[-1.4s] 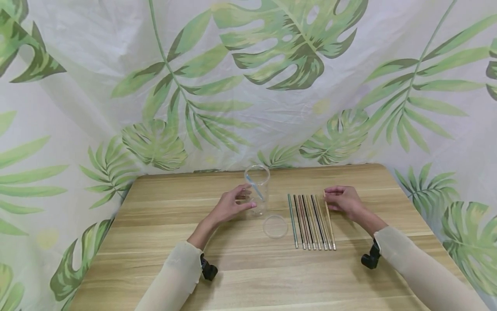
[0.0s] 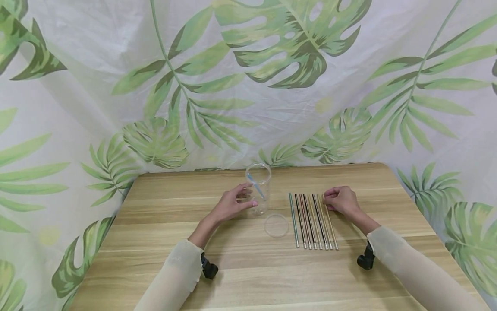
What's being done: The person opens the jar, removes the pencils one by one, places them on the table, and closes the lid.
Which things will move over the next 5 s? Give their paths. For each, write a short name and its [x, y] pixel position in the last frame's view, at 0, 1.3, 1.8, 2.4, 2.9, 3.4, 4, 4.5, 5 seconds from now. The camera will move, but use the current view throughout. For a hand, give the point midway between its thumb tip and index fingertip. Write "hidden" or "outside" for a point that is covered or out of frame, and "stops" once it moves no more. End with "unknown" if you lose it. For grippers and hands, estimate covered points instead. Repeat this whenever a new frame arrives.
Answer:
right hand: [313, 198] [314, 196] [304, 184] [282, 170] [264, 164] [252, 165] [245, 174] [242, 177] [240, 177]

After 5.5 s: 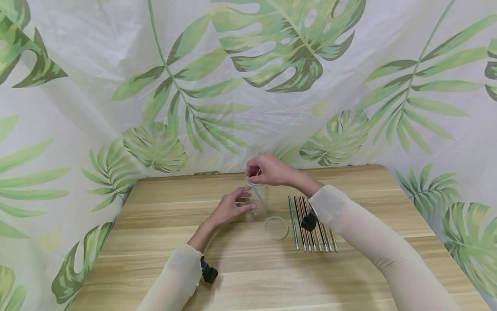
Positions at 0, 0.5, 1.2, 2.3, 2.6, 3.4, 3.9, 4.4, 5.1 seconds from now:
light blue pencil: [256, 190] [254, 190] [259, 184] [262, 171] [264, 168] [272, 158] [283, 150] [295, 159] [310, 185]
right hand: [239, 180] [240, 177] [242, 169] [255, 151] [259, 147] [275, 135] [287, 125] [293, 129] [298, 155]

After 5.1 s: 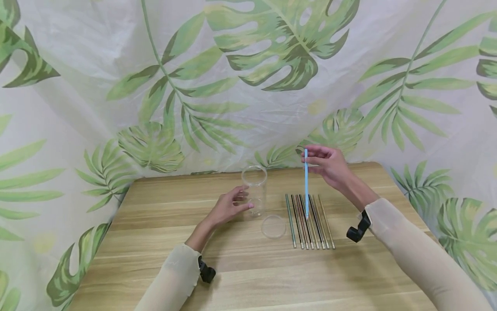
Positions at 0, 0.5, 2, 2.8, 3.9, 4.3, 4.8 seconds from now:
light blue pencil: [307, 183] [320, 196] [334, 219] [334, 220] stops
right hand: [295, 154] [305, 168] [317, 194] [314, 196] [313, 197] [307, 194] [288, 202]

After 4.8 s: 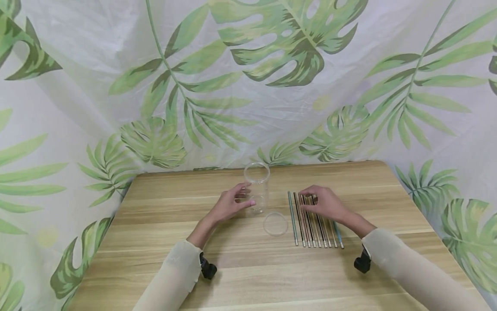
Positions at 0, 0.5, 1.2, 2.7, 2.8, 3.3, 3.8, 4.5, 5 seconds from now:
clear plastic jar lid: [276, 224] [276, 224] [276, 224] [285, 207] [286, 204] [288, 189] [283, 179] [269, 172] [260, 169]
right hand: [290, 200] [275, 215] [267, 221] [277, 208] [278, 205] [280, 190] [276, 180] [262, 173] [253, 172]

